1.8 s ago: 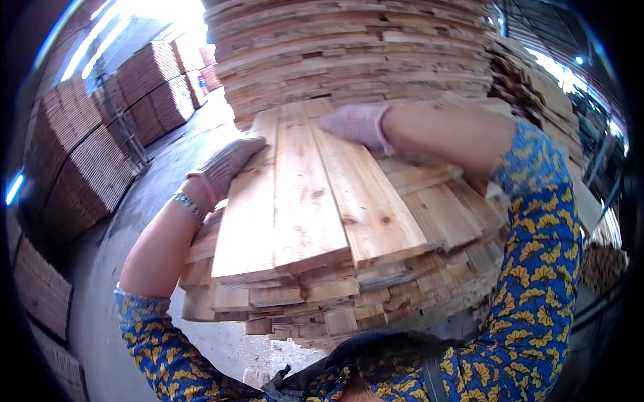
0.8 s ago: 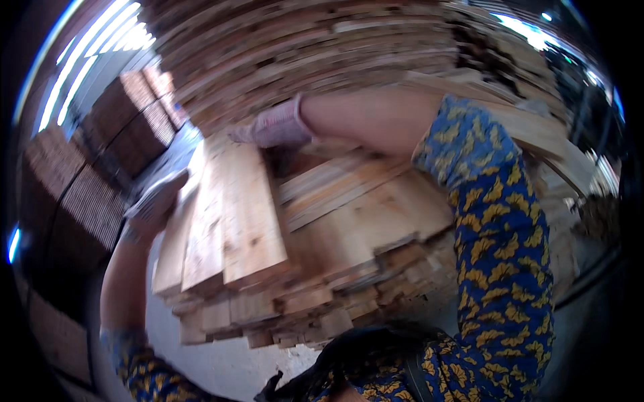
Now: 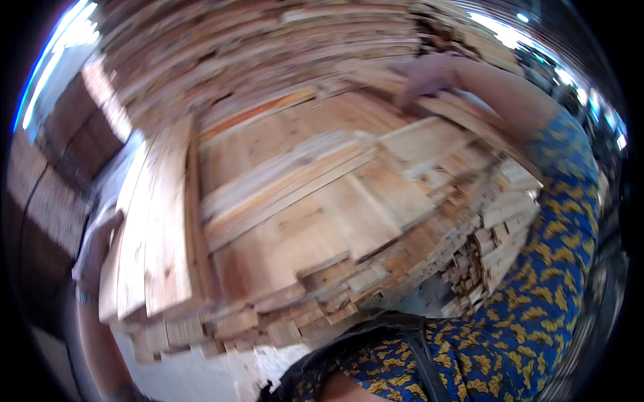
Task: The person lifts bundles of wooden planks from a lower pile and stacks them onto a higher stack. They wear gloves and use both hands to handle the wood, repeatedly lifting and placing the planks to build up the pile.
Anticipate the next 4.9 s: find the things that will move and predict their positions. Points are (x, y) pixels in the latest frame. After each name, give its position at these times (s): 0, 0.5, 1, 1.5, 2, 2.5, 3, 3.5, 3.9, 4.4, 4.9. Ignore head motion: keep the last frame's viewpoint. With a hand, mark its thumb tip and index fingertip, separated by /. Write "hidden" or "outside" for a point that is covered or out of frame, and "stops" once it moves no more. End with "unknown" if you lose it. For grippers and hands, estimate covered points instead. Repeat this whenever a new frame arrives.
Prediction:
pair of wooden planks: (443, 107) (332, 102) (242, 207) (212, 209) (193, 212) (194, 197) (194, 197) (194, 197) hidden hidden hidden
pair of pale wooden planks: hidden hidden hidden (463, 123) (463, 123) (442, 103) (228, 190) (255, 187) hidden hidden hidden
pale narrow wooden plank: hidden hidden hidden hidden hidden hidden (490, 327) (490, 327) (490, 327) (490, 327) (468, 306)
left hand: (111, 217)/(124, 203) (118, 203)/(127, 199) (121, 212)/(132, 215) (119, 214)/(132, 223) (108, 218)/(118, 216) (117, 212)/(117, 209) (111, 206)/(115, 204) (239, 241)/(226, 212) (406, 345)/(413, 331) (391, 363)/(393, 350) (390, 359)/(393, 349)
right hand: (395, 108)/(383, 74) (270, 98)/(271, 84) (221, 142)/(226, 141) (202, 158)/(208, 164) (195, 140)/(195, 136) (378, 74)/(376, 62) (237, 142)/(236, 133) (387, 342)/(379, 335) (429, 348)/(428, 348) (436, 341)/(436, 352) (431, 334)/(429, 340)

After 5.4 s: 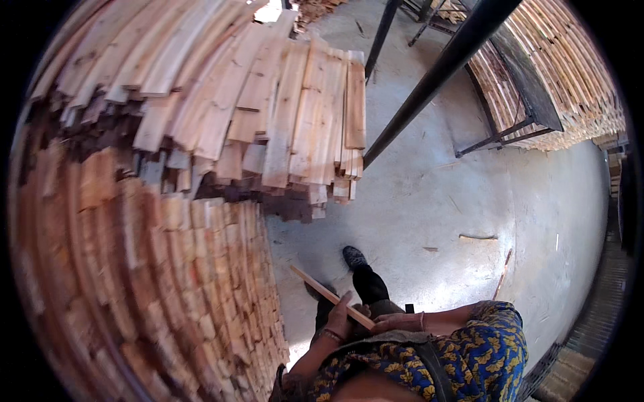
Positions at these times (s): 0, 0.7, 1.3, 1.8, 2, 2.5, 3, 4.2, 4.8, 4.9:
pale narrow wooden plank: (332, 296) (216, 64) (230, 38) (251, 8) outside (257, 14) (274, 65) hidden hidden hidden
bundle of wooden planks: hidden (298, 102) (298, 102) (306, 118) (303, 107) (313, 99) (325, 144) hidden hidden hidden
left hand: (349, 299)/(352, 300) (247, 130)/(223, 114) (197, 150)/(198, 155) (275, 114)/(277, 107) (262, 59)/(235, 74) (283, 89)/(245, 94) (289, 151)/(296, 155) unknown
right hand: (371, 322)/(370, 323) (298, 165)/(297, 162) (266, 87)/(275, 94) (309, 70)/(297, 84) (296, 74)/(293, 85) (295, 94)/(299, 119) (324, 157)/(320, 164) unknown

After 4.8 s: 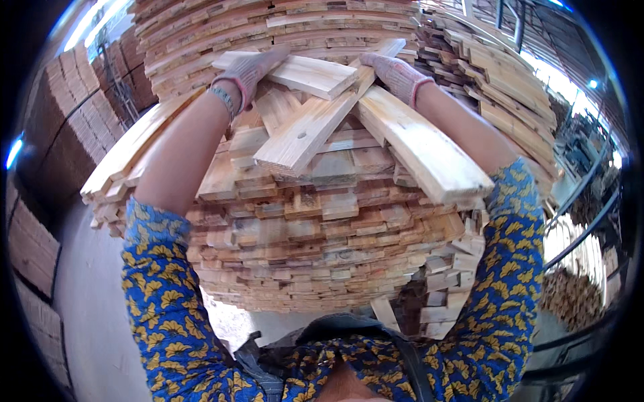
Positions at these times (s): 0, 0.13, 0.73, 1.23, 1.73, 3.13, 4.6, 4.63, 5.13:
pale narrow wooden plank: (300, 73) (304, 73) (177, 113) (170, 134) (162, 140) stops
bundle of wooden planks: (357, 109) (346, 104) (405, 87) (355, 84) (309, 108) (374, 98) (354, 112) (348, 113) (292, 129)
left hand: (290, 54)/(286, 69) (306, 55)/(299, 69) (189, 117)/(184, 112) (189, 120)/(187, 110) (177, 118)/(179, 112) (175, 120)/(178, 110) (181, 118)/(183, 108) (178, 119)/(180, 109) (176, 120)/(179, 113)
right hand: (359, 60)/(353, 74) (360, 56)/(354, 71) (425, 15)/(413, 21) outside (255, 71)/(276, 77) (327, 73)/(333, 52) (307, 99)/(325, 92) (304, 101)/(322, 96) (267, 108)/(274, 101)

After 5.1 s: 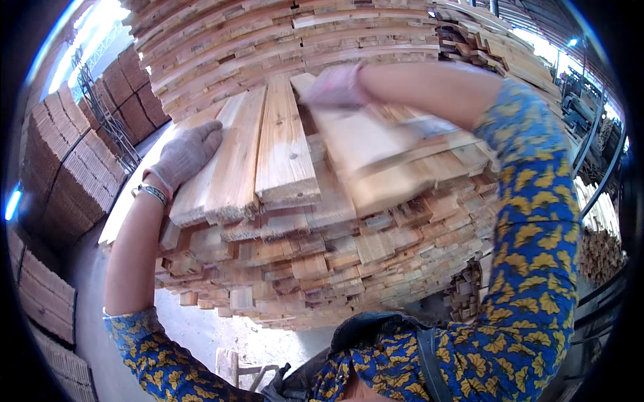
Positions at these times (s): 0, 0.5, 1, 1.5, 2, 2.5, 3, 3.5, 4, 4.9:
bundle of wooden planks: (352, 136) (320, 139) hidden hidden hidden hidden hidden hidden hidden hidden
light wooden plank: hidden hidden (410, 333) (410, 333) (410, 333) (408, 337) (402, 353) (500, 304) (524, 267) (531, 272)
bundle of wooden planks: hidden hidden hidden hidden hidden hidden (509, 310) (509, 310) (513, 301) (521, 303)
left hand: (215, 138)/(211, 131) (216, 134)/(211, 127) (211, 139)/(214, 126) (233, 181)/(233, 149) (373, 363)/(383, 352) (395, 326)/(404, 321) (373, 344)/(378, 338) (450, 325)/(454, 301) (496, 302)/(498, 273) (511, 295)/(502, 281)
right hand: (323, 115)/(324, 107) (301, 104)/(312, 100) (240, 208)/(247, 184) (361, 339)/(358, 329) (436, 375)/(433, 379) (394, 384)/(402, 380) (402, 383)/(405, 383) (461, 355)/(448, 357) (492, 318)/(480, 316) (501, 316)/(496, 319)

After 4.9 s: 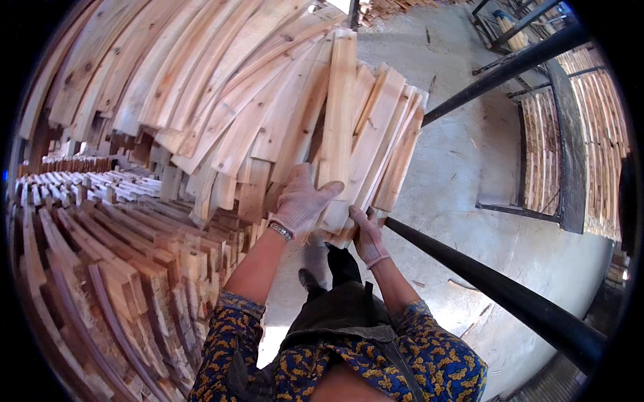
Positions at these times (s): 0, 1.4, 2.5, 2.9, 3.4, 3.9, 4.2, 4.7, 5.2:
light wooden plank: (339, 116) (345, 221) hidden hidden hidden hidden hidden hidden hidden
bundle of wooden planks: (370, 151) (364, 221) hidden hidden hidden hidden hidden (62, 361) hidden
left hand: (337, 188)/(307, 173) (344, 297)/(332, 253) unknown
right hand: (356, 207)/(356, 199) (364, 268)/(346, 250) unknown

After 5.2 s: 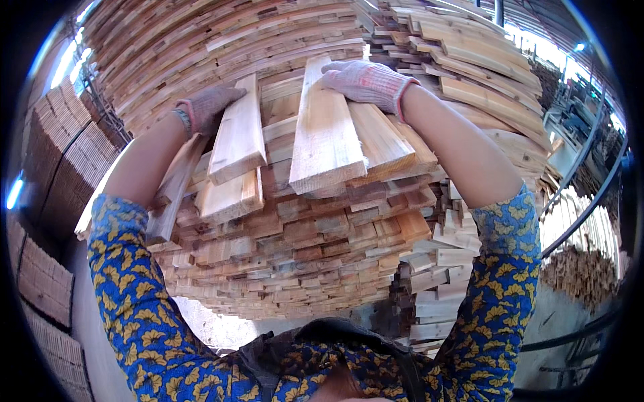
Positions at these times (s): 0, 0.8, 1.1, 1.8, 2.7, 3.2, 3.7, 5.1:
bundle of wooden planks: (342, 131) (315, 135) (338, 136) (350, 131) (375, 122) (247, 142) (254, 105) hidden
left hand: (245, 88)/(248, 99) (232, 93)/(227, 88) (334, 71)/(324, 79) (263, 112)/(268, 112) (245, 107)/(239, 103) (227, 111)/(226, 96) (210, 184)/(206, 150) (398, 307)/(398, 307)
right hand: (325, 89)/(320, 89) (320, 91)/(315, 87) (345, 88)/(346, 85) (335, 72)/(338, 69) (313, 98)/(316, 91) (223, 85)/(237, 83) (230, 202)/(233, 161) (432, 343)/(422, 343)

